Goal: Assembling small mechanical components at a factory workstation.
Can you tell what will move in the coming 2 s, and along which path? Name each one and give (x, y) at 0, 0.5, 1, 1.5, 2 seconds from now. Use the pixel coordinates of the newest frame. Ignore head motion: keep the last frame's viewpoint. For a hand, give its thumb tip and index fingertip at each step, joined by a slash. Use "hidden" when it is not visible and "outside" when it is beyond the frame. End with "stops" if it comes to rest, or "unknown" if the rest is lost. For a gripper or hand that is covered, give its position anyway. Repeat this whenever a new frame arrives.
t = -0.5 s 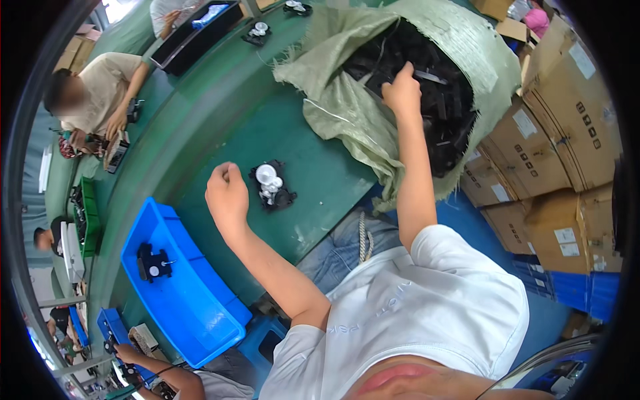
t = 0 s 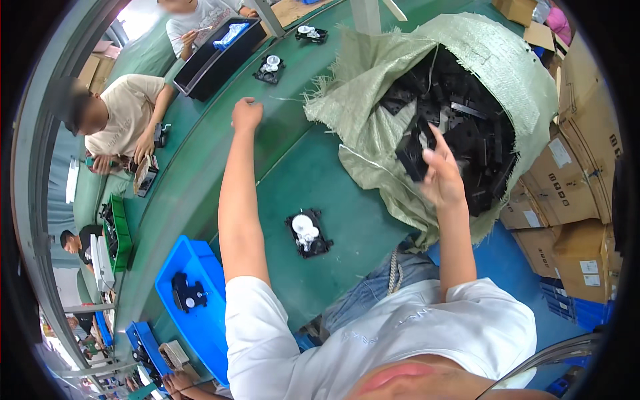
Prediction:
black plastic cover plate with holes: (415, 150) (407, 179) (393, 181) (404, 183) (405, 183)
black gearbox with white gears: (269, 69) (260, 72) (257, 74) stops
left hand: (259, 105)/(252, 100) (258, 92)/(251, 80) (258, 92)/(247, 86) (264, 97)/(236, 82) (266, 95)/(236, 86)
right hand: (425, 154)/(423, 125) (417, 194)/(403, 159) (419, 185)/(395, 161) (432, 186)/(407, 159) (434, 187)/(408, 159)

